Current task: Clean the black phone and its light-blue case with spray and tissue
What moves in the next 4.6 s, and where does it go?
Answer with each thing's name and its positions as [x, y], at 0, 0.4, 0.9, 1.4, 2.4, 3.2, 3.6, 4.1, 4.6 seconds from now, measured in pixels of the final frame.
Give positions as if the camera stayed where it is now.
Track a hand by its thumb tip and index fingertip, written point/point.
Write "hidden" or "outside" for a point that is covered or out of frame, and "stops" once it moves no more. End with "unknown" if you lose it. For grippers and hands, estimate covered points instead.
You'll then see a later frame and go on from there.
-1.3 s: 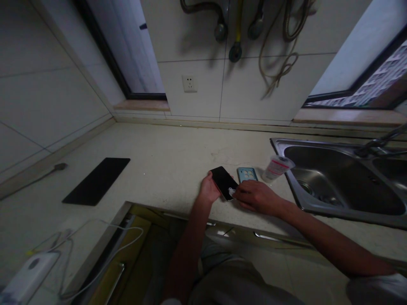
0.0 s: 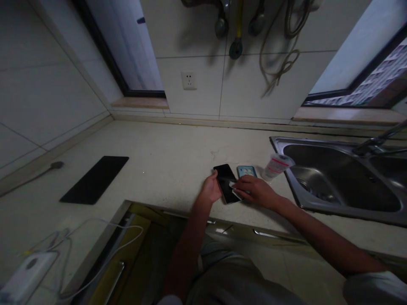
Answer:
black phone with white back: [227, 183] [233, 189] [226, 180] [224, 182] [228, 185] [241, 188] [249, 187] [256, 183] [249, 183]
light-blue phone case: [247, 174] [247, 174] [247, 174] [247, 174] [247, 174] [247, 174] [247, 174] [247, 174] [252, 184]
white tissue: [233, 186] [223, 172] [222, 194] [236, 191] [235, 171] hidden hidden hidden [267, 199]
left hand: [217, 170]/[230, 171] [219, 167]/[233, 169] [211, 164]/[227, 166] [217, 168]/[226, 168] [231, 174]/[230, 171] [244, 176]/[239, 174] [242, 169]/[242, 172] [252, 180]/[248, 173] [246, 186]/[242, 176]
right hand: [236, 191]/[233, 190] [225, 174]/[221, 172] [225, 201]/[227, 202] [243, 200]/[241, 201] [232, 165]/[230, 165] [247, 193]/[244, 185] [258, 194]/[259, 198] [264, 186]/[267, 189] [252, 192]/[254, 183]

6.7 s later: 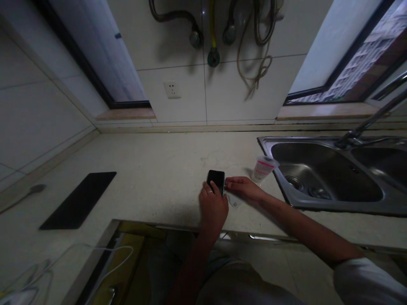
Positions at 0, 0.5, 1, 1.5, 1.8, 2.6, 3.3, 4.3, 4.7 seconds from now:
black phone with white back: [215, 186] [218, 182] [220, 185] [219, 183] [217, 191] [214, 187] [205, 186] [200, 189] [198, 188]
light-blue phone case: [216, 188] [219, 182] [219, 184] [218, 181] [216, 189] [213, 186] [205, 186] [200, 190] [198, 189]
white tissue: [233, 201] [233, 201] [233, 201] [233, 201] [233, 201] [233, 201] [233, 201] [233, 180] [238, 184]
left hand: [222, 195]/[211, 182] [224, 193]/[212, 178] [219, 188]/[216, 183] [220, 187]/[216, 187] [209, 173]/[210, 178] [206, 171]/[205, 174] [208, 179]/[202, 174] [202, 184]/[194, 177] [206, 191]/[192, 180]
right hand: [227, 187]/[224, 185] [222, 185]/[220, 181] [223, 186]/[219, 180] [223, 185]/[224, 185] [221, 189]/[228, 192] [219, 202]/[216, 196] [226, 188]/[223, 186] [235, 181]/[233, 177] [228, 191]/[225, 190]

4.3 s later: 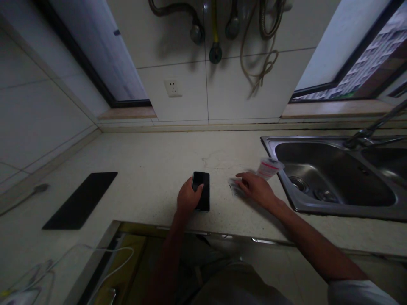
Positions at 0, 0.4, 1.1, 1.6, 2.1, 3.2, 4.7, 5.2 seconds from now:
black phone with white back: [201, 191] [199, 190] [199, 191] [195, 187] [188, 181] hidden [213, 189] [210, 189]
light-blue phone case: [201, 191] [199, 191] [199, 192] [196, 188] [189, 181] hidden [215, 190] [211, 190]
left hand: [203, 185]/[196, 178] [208, 193]/[193, 181] [187, 191]/[186, 193] [203, 194]/[186, 180] [184, 183]/[190, 185] unknown
right hand: [238, 183]/[235, 178] [230, 193]/[227, 192] [220, 213]/[224, 215] [220, 214]/[224, 215] [220, 214]/[225, 215] [220, 214]/[224, 214] [223, 198]/[220, 196] [222, 203]/[220, 203]

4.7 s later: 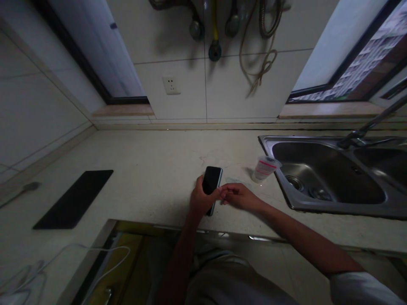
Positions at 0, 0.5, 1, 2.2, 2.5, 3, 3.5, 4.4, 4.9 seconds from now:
black phone with white back: [211, 187] [208, 188] [203, 187] [206, 184] [206, 184] [205, 181] [206, 181] [198, 192] [185, 186]
light-blue phone case: [213, 188] [208, 189] [204, 190] [205, 185] [205, 185] [205, 183] [207, 184] [211, 182] [223, 191]
left hand: [219, 188]/[208, 177] [216, 188]/[202, 176] [214, 186]/[197, 175] [198, 180]/[197, 175] [198, 178]/[199, 175] [221, 197]/[197, 174] [219, 197]/[202, 172] [204, 209]/[211, 194] [194, 191]/[178, 177]
right hand: [221, 196]/[217, 194] [220, 201]/[218, 201] [218, 202]/[214, 199] [214, 209]/[218, 204] [214, 210]/[221, 204] [221, 204]/[220, 207] [220, 203]/[210, 193] [233, 185]/[224, 175] [237, 186]/[237, 178]

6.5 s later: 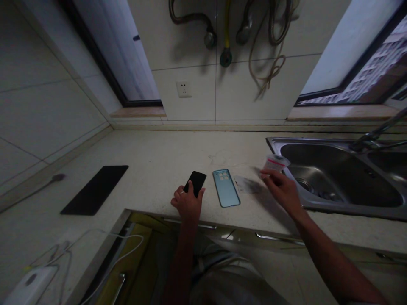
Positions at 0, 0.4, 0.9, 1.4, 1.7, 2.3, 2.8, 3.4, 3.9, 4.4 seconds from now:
white tissue: [247, 185] [247, 185] [247, 185] hidden hidden hidden [251, 186] [247, 176] [234, 180] [228, 183]
translucent cleaner tube with pink label: [274, 166] [274, 167] [263, 165] [252, 183] [256, 191] [258, 192] [288, 184] [286, 188] [283, 188] [281, 188]
left hand: [201, 189]/[190, 182] [203, 185]/[192, 178] [246, 180]/[235, 168] [232, 179]/[233, 176] [231, 181]/[239, 185] [226, 180]/[234, 185] [246, 179]/[241, 172] [250, 179]/[242, 180] [245, 184]/[232, 171] [231, 182]/[233, 178]
right hand: [262, 176]/[260, 174] [276, 168]/[284, 157] [267, 163]/[263, 161] [257, 180]/[251, 176] [258, 189]/[257, 183] [271, 190]/[266, 186] [304, 183]/[297, 180] [301, 186]/[295, 182] [298, 185]/[292, 182] [296, 185]/[290, 182]

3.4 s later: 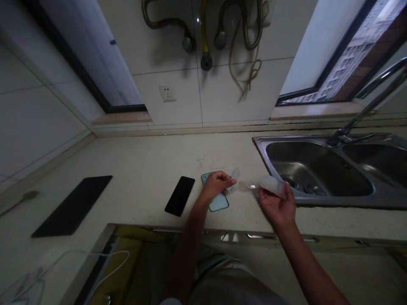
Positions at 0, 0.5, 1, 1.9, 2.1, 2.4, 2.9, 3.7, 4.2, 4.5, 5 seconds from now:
white tissue: [233, 179] [221, 183] [216, 187] [207, 185] [210, 184] [210, 184] [211, 182] [212, 192] [208, 189] [210, 185] [213, 188]
left hand: [236, 181]/[229, 183] [232, 187]/[219, 174] [219, 186]/[221, 181] [207, 193]/[208, 179] [208, 194]/[213, 183] [212, 191]/[211, 182] [208, 187]/[212, 176] [210, 187]/[208, 177] [204, 184]/[204, 178] [204, 182]/[208, 176] [210, 181]/[206, 176]
right hand: [285, 184]/[280, 180] [282, 184]/[277, 181] [281, 184]/[275, 180] [279, 183]/[275, 181] [278, 183]/[275, 182] [277, 183]/[275, 182] stops

